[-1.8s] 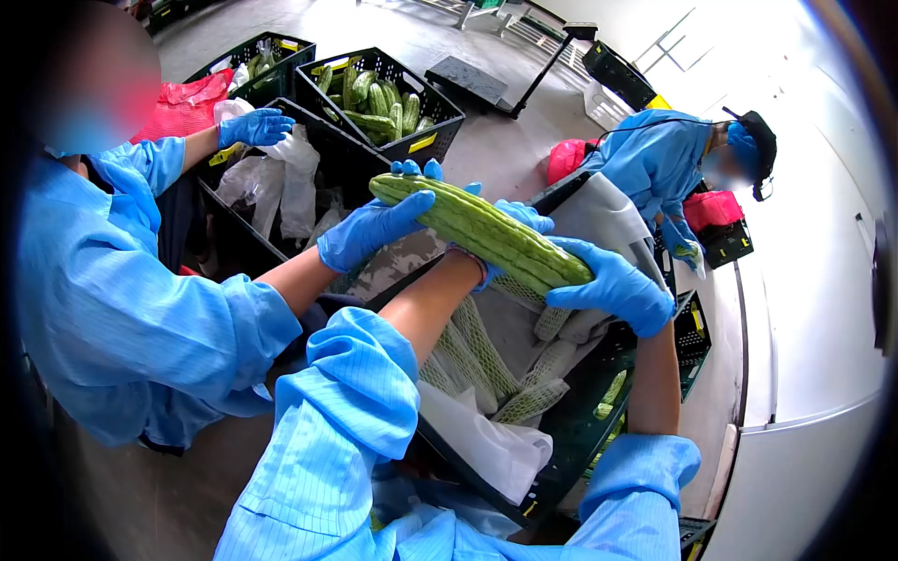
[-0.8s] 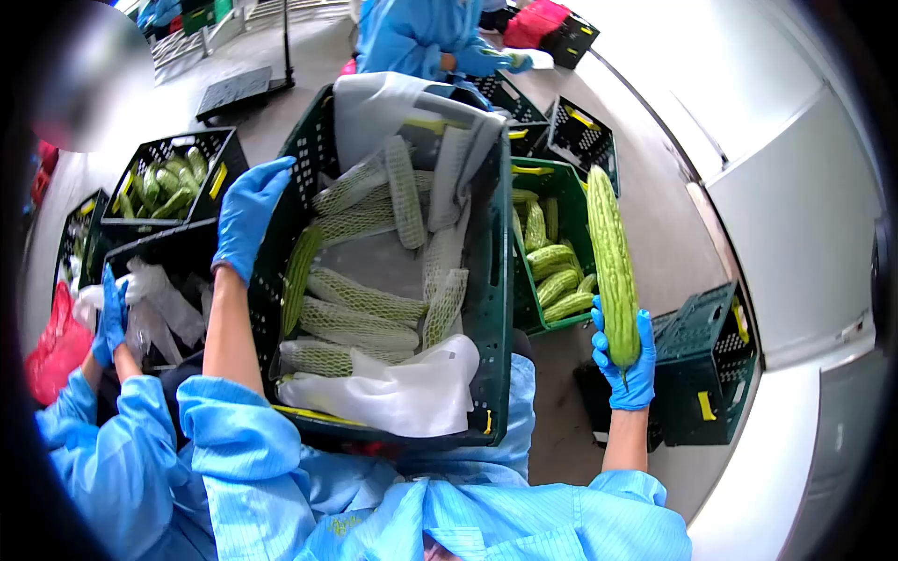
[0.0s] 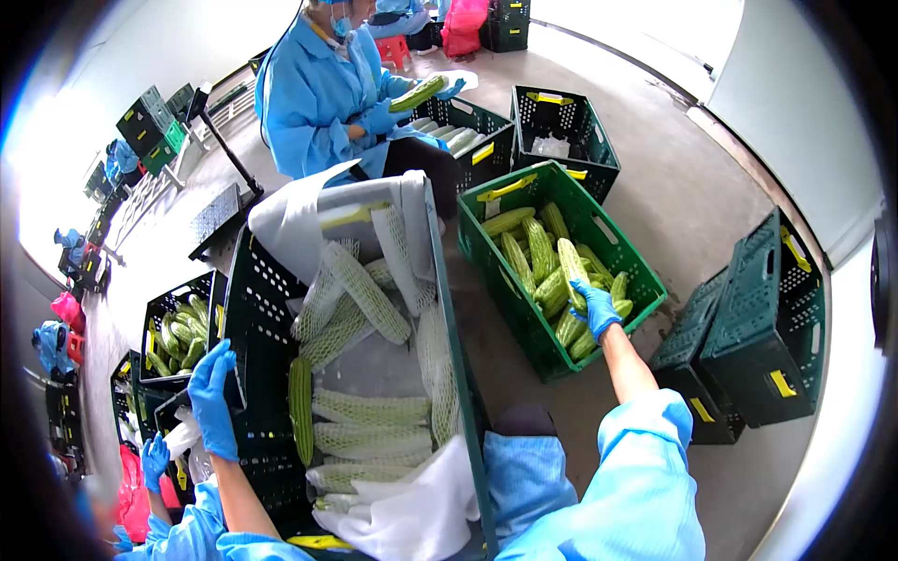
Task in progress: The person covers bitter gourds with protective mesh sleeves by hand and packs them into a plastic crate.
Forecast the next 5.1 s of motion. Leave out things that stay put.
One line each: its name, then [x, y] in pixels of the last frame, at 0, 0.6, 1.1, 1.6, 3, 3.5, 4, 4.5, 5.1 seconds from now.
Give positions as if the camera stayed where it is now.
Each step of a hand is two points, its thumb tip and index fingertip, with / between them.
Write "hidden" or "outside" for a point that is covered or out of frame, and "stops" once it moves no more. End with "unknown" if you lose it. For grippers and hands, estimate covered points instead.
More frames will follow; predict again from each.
long green bitter gourd: [575, 276] [595, 321] [571, 313] [571, 313] hidden hidden hidden hidden hidden
ridged green bitter gourd: hidden hidden hidden hidden hidden hidden [330, 469] [309, 395] [312, 358]
white foam mesh sleeve: hidden hidden hidden hidden hidden hidden [330, 469] [309, 395] [314, 356]
left hand: [221, 360]/[223, 344] [221, 355]/[224, 342] [222, 357]/[226, 344] [216, 356]/[224, 344] [214, 363]/[223, 355] [216, 359]/[223, 350] [211, 363]/[225, 359] [232, 372]/[245, 364] [255, 373]/[282, 376]
right hand: [573, 280]/[574, 285] [595, 285]/[601, 278] [547, 301]/[548, 289] [551, 267]/[556, 258] [334, 470]/[326, 446] [334, 496]/[329, 469] [337, 500]/[335, 470] [296, 362]/[300, 343] [344, 318]/[337, 304]

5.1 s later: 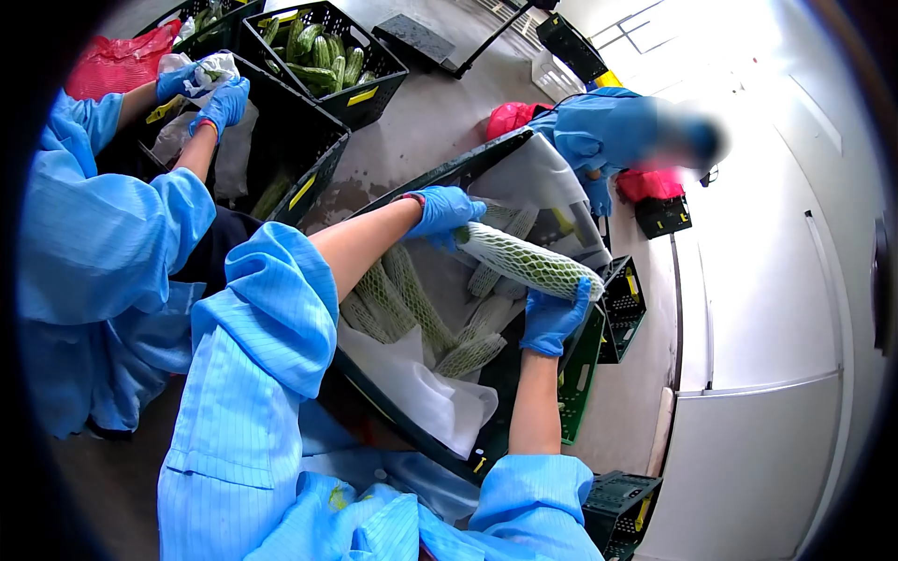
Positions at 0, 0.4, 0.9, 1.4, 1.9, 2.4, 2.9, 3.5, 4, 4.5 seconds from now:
ridged green bitter gourd: [528, 261] [556, 268] [591, 292] [593, 292] [564, 277] [563, 254] [456, 144] [466, 168] [478, 182] [505, 198]
white foam mesh sleeve: [532, 262] [561, 270] [595, 294] [596, 293] [566, 278] [566, 255] [456, 144] [467, 167] [478, 176] [507, 188]
left hand: [484, 209]/[472, 229] [468, 238]/[458, 248] [464, 263]/[445, 267] [463, 264]/[443, 269] [473, 266]/[455, 260] [543, 235]/[516, 264] [441, 83]/[460, 98] [450, 111]/[463, 131] [480, 130]/[496, 159] [503, 146]/[523, 168]
right hand: [586, 283]/[571, 264] [588, 280]/[593, 272] [592, 286]/[615, 296] [593, 282]/[613, 293] [586, 275]/[598, 275] [586, 275]/[599, 256] [509, 261]/[551, 233] [479, 264]/[493, 244] [476, 267]/[490, 244] [478, 253]/[472, 240]

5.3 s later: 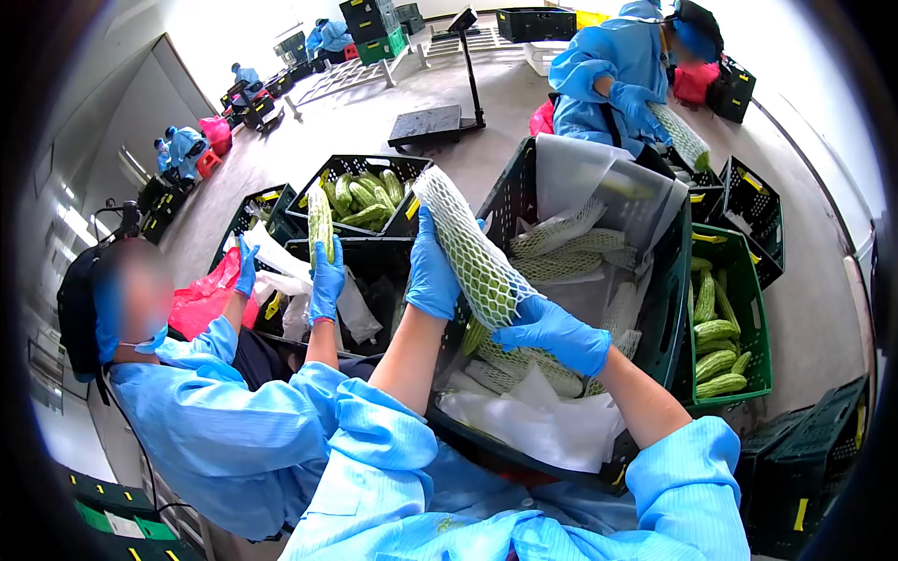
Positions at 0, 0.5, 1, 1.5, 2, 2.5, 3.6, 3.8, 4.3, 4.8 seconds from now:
ridged green bitter gourd: [477, 258] [489, 265] [484, 270] [473, 270] [463, 278] [473, 285] [483, 321] [492, 306] [512, 272] [495, 289]
white foam mesh sleeve: [473, 251] [485, 257] [478, 256] [466, 258] [453, 264] [446, 263] [405, 264] [412, 248] [454, 223] [438, 206]
left hand: [425, 208]/[459, 199] [456, 211]/[494, 219] [435, 204]/[469, 205] [399, 203]/[430, 195] [397, 217]/[428, 209] [379, 217]/[403, 197] [353, 236]/[376, 214] [359, 217]/[384, 197] [439, 202]/[470, 202] [440, 209]/[462, 209]
right hand: [499, 332]/[487, 287] [494, 323]/[490, 305] [494, 313]/[487, 306] [510, 298]/[492, 302] [508, 296]/[483, 305] [512, 288]/[483, 315] [501, 322]/[471, 335] [523, 297]/[475, 324] [551, 272]/[492, 298] [511, 308]/[511, 300]

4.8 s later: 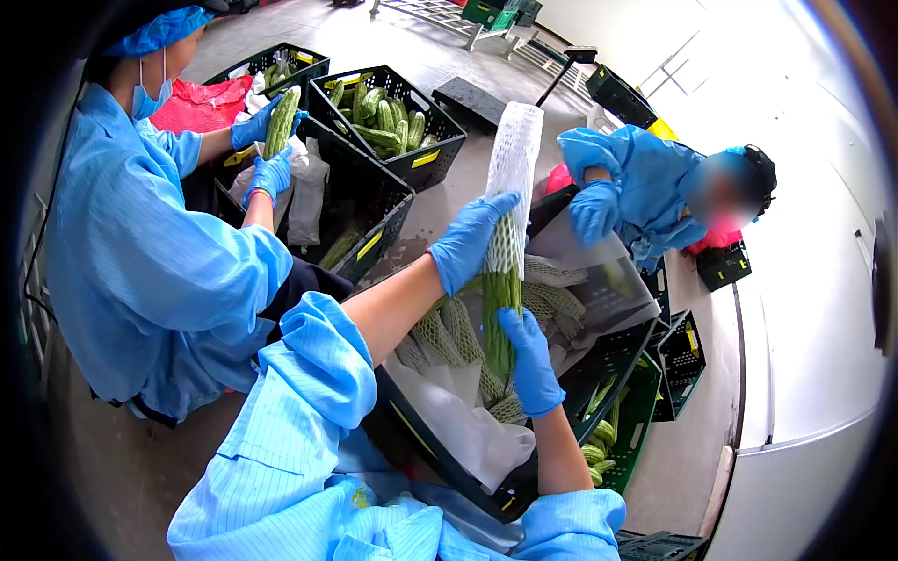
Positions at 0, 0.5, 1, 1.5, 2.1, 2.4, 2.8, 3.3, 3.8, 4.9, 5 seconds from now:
ridged green bitter gourd: [504, 290] [486, 293] [485, 289] [503, 284] [530, 255] [530, 246] [562, 240] [580, 248] [564, 251] [636, 301] [643, 305]
white foam mesh sleeve: [511, 189] [454, 155] [434, 159] [507, 175] [541, 199] [537, 195] [563, 218] [590, 228] [569, 238] [645, 294] [651, 298]
left hand: [515, 195]/[523, 207] [448, 150]/[473, 150] [425, 153]/[452, 148] [500, 173]/[529, 192] [550, 227]/[555, 236] [549, 234]/[552, 245] [576, 301]/[574, 298] [548, 209]/[557, 206] [563, 277]/[558, 274] [556, 225]/[561, 150] [511, 200]/[511, 120]
right hand: [509, 314]/[500, 306] [491, 331]/[475, 320] [488, 327]/[477, 319] [498, 321]/[489, 312] [518, 306]/[503, 297] [508, 311]/[502, 303] [549, 306]/[550, 294] [553, 308]/[543, 293] [526, 307]/[526, 302] [620, 314]/[604, 306] [624, 316]/[611, 311]

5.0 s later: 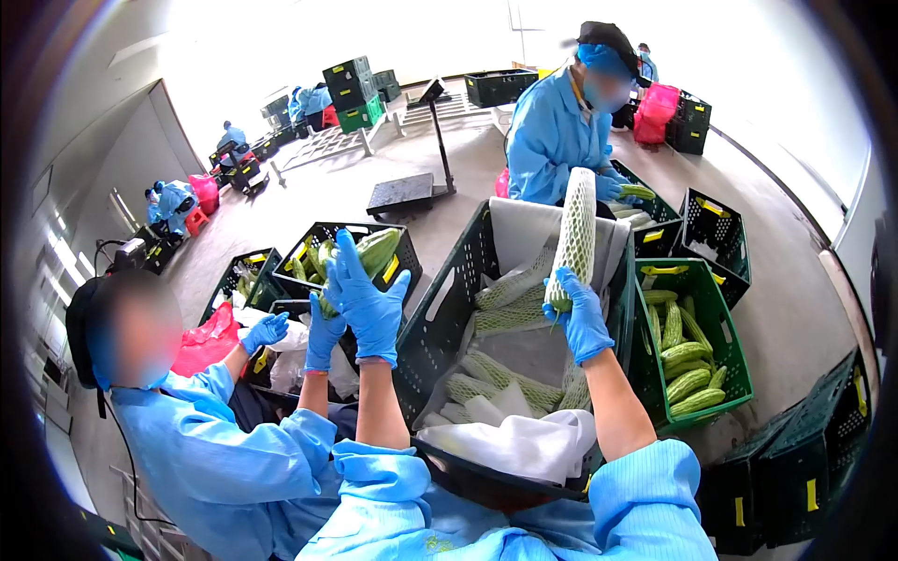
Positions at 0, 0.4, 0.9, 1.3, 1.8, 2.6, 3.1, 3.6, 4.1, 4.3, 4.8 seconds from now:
ridged green bitter gourd: [574, 247] [572, 243] [587, 249] [590, 227] [613, 236] [626, 228] [621, 237] [621, 232] [622, 165] stops
white foam mesh sleeve: [575, 236] [574, 232] [591, 240] [591, 219] [615, 228] [623, 219] [617, 231] [617, 227] [617, 159] stops
thick green bitter gourd: [362, 266] [378, 271] [403, 279] [444, 301] [439, 290] [427, 294] [420, 295] [423, 302] [442, 285] [478, 285] [688, 261]
left hand: [401, 274]/[343, 239] [380, 279]/[343, 257] [431, 281]/[404, 259] [442, 277]/[456, 286] [452, 278]/[452, 284] [443, 272]/[448, 280] [431, 270]/[441, 278] [425, 269]/[445, 278] [431, 267]/[458, 266] [452, 272]/[482, 269] [444, 268]/[465, 260]
right hand: [562, 271]/[557, 274] [566, 271]/[561, 275] [578, 267]/[576, 272] [574, 248]/[569, 252] [594, 243]/[591, 247] [598, 250]/[615, 253] [598, 249]/[603, 254] [612, 240]/[603, 241] [472, 319]/[478, 281] [472, 319]/[476, 290] [686, 265]/[669, 244]

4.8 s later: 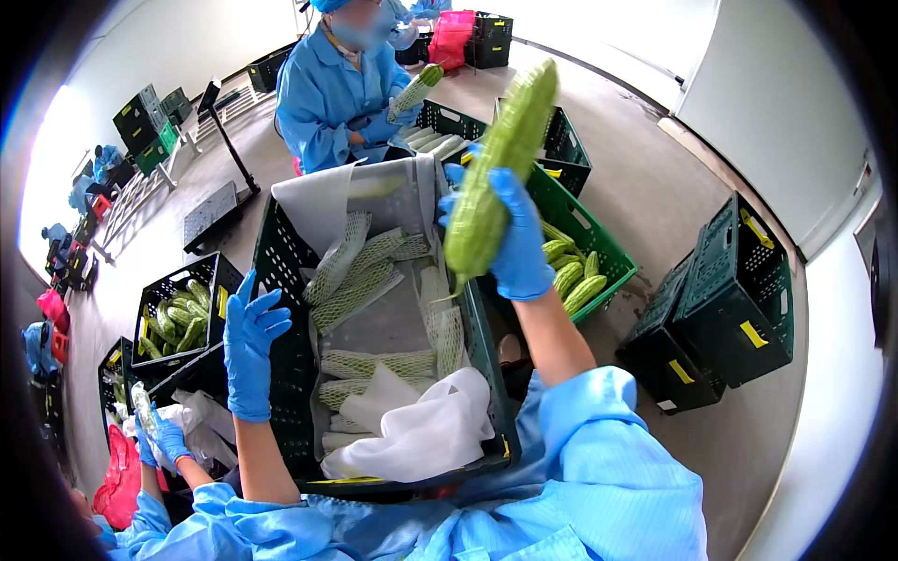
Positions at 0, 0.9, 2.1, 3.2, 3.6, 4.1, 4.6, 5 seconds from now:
thick green bitter gourd: [501, 171] [546, 256] hidden hidden hidden hidden hidden hidden
bitter gourd in white mesh: hidden hidden hidden [334, 350] [329, 308] [322, 253] [270, 289] [268, 293]
right hand: [501, 176]/[474, 158] [541, 253]/[549, 248] [304, 369]/[294, 355] [335, 373]/[335, 348] [321, 299]/[322, 280] [354, 231]/[345, 221] [330, 258]/[308, 262] [322, 274]/[299, 294]

